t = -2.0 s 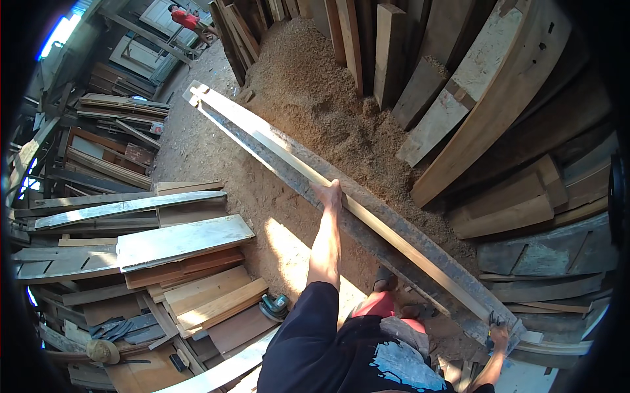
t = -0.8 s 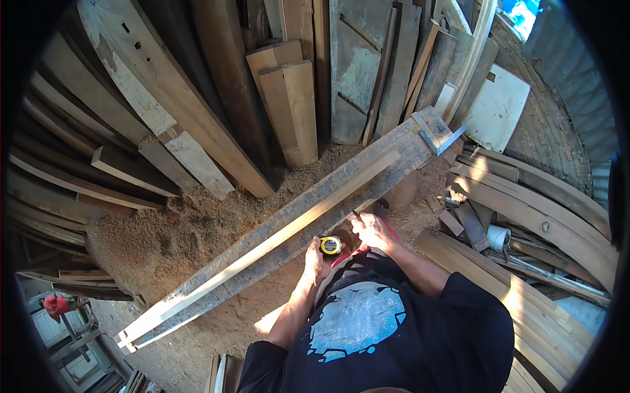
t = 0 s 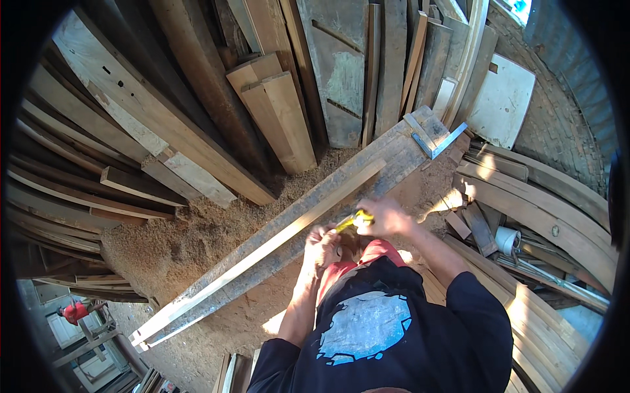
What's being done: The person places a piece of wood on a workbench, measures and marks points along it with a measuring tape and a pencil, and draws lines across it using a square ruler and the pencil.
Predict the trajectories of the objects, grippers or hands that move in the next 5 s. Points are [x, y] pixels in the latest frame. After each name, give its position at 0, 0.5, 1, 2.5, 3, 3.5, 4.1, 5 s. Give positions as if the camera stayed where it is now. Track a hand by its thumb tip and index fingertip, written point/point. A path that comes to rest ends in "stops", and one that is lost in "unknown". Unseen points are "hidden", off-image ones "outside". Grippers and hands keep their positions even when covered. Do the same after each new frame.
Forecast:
yellow measuring tape: [354, 220] [347, 195] [336, 207] [260, 245] [262, 245] [265, 247] [287, 231] [287, 232]
black pencil: [376, 171] [392, 140] [398, 143] [285, 226] [282, 229] [275, 237] [261, 250] [295, 225]
left hand: [331, 232]/[324, 237] [285, 246]/[285, 245] [266, 265]/[264, 263] [221, 276]/[219, 275] [224, 274]/[222, 273] [216, 284]/[215, 284] [203, 293]/[202, 292] [208, 290]/[207, 290]
right hand: [362, 230]/[361, 208] [398, 160]/[395, 142] [402, 158]/[393, 144] [285, 229]/[281, 222] [279, 232]/[277, 225] [277, 240]/[273, 234] [269, 250]/[265, 248] [301, 227]/[293, 219]

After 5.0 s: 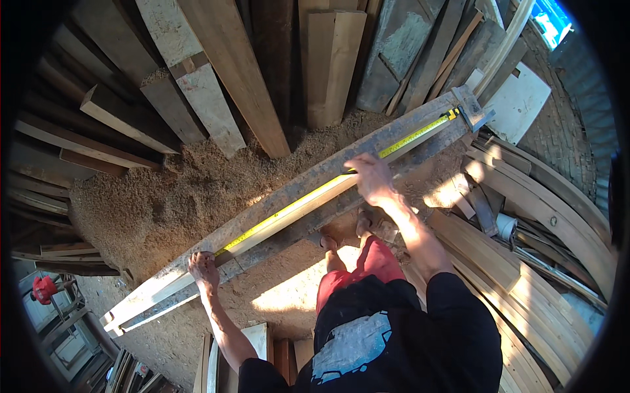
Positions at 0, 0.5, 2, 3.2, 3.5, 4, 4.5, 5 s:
yellow measuring tape: [337, 181] [356, 172] [362, 170] [360, 171] [362, 170] [343, 179] [290, 208] [286, 211]
black pencil: [350, 172] [411, 140] [404, 146] [402, 146] [405, 144] [382, 155] [295, 204] [296, 199]
left hand: [210, 257]/[209, 257] [203, 262]/[202, 262] [197, 267]/[198, 266] [195, 268]/[195, 267] [195, 266]/[195, 263] [204, 264]/[200, 259] [221, 253]/[221, 249] [223, 249]/[223, 246]
right hand: [358, 175]/[350, 164] [410, 143]/[408, 138] [412, 148]/[408, 142] [411, 149]/[405, 140] [411, 148]/[407, 138] [380, 158]/[376, 144] [293, 210]/[295, 200] [295, 208]/[302, 200]

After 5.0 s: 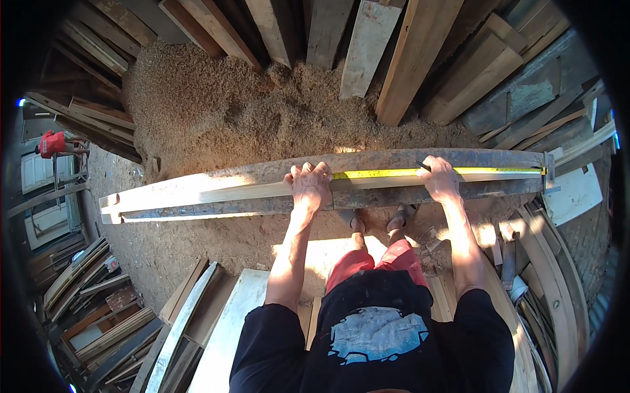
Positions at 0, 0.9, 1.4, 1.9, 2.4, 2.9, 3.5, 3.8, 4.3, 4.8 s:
black pencil: [423, 166] [389, 195] [372, 202] [370, 200] [370, 200] [369, 199] [369, 198] [369, 198] [369, 198] [393, 195]
right hand: [419, 173]/[427, 170] [368, 187]/[371, 186] [351, 190]/[354, 183] [349, 189]/[352, 185] unknown

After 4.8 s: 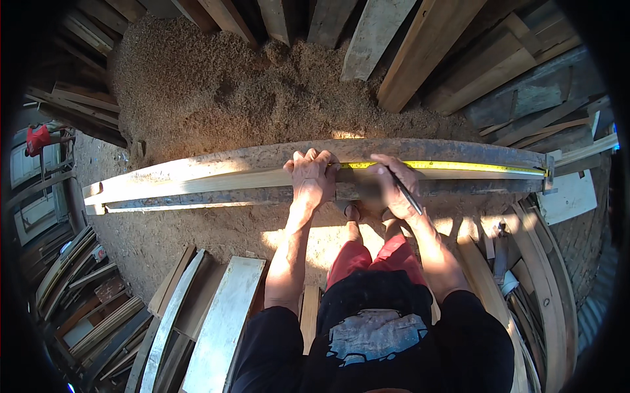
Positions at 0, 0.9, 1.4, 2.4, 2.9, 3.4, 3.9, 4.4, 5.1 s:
yellow measuring tape: [428, 165] [438, 164] [428, 163] [467, 166] [478, 169] stops
black pencil: [404, 190] [459, 176] [462, 176] [494, 184] [521, 187] stops
left hand: [332, 168]/[332, 164] [342, 165]/[339, 158] [395, 164]/[393, 156] [347, 168]/[350, 162] [334, 170]/[335, 165] [334, 169]/[335, 166] [341, 169]/[342, 168] [344, 169]/[344, 168] [337, 172]/[343, 168]
right hand: [379, 170]/[376, 161] [451, 161]/[456, 163] [454, 162]/[459, 164] [492, 168]/[493, 166] [518, 171]/[521, 170] stops

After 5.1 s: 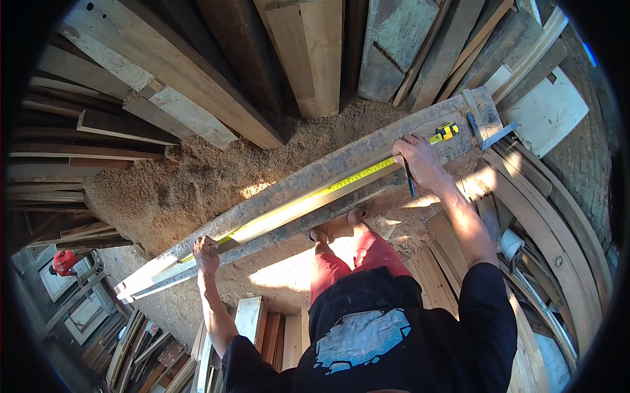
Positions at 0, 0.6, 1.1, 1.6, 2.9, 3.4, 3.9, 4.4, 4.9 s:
yellow measuring tape: [332, 188] [321, 191] [254, 222] [249, 225] [240, 230] stops
black pencil: [408, 177] [378, 183] [266, 225] [267, 233] [226, 271] [222, 264] stops
left hand: [212, 248]/[213, 244] [217, 243]/[216, 239] [236, 232]/[236, 224] [237, 228]/[238, 222] [201, 252]/[200, 250] stops
right hand: [397, 159]/[399, 155] [364, 163]/[368, 160] [251, 220]/[255, 215] [253, 224]/[257, 221] [208, 259]/[216, 248] [211, 258]/[210, 254] stops

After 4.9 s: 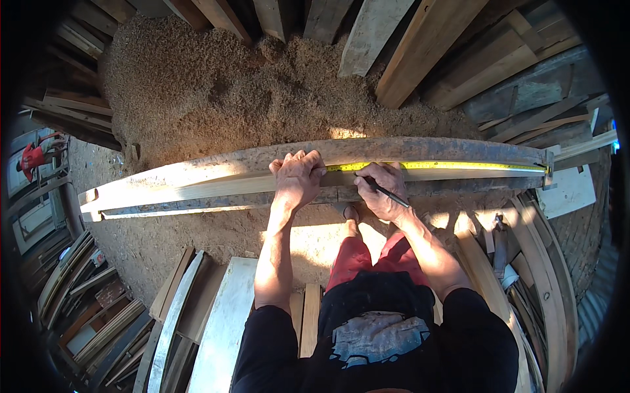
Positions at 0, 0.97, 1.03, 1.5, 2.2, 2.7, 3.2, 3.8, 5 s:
yellow measuring tape: [423, 165] [427, 164] [427, 164] [428, 164] [441, 162] [437, 162] [434, 160] [435, 157] [471, 162]
black pencil: [384, 193] [397, 210] [388, 214] [382, 218] [419, 217] [457, 208] [479, 207] [493, 205] [512, 179]
left hand: [318, 171]/[317, 168] [317, 171]/[315, 169] [317, 172]/[315, 169] [314, 172]/[313, 169] [305, 172]/[303, 168] [287, 171]/[284, 166] [277, 170]/[274, 165] [266, 170]/[265, 167] [266, 170]/[265, 168]
right hand: [359, 182]/[361, 178] [384, 188]/[380, 171] [376, 198]/[372, 181] [370, 206]/[367, 188] [411, 202]/[417, 186] [452, 197]/[457, 183] [473, 194]/[480, 181] [491, 192]/[496, 182] [512, 168]/[515, 164]

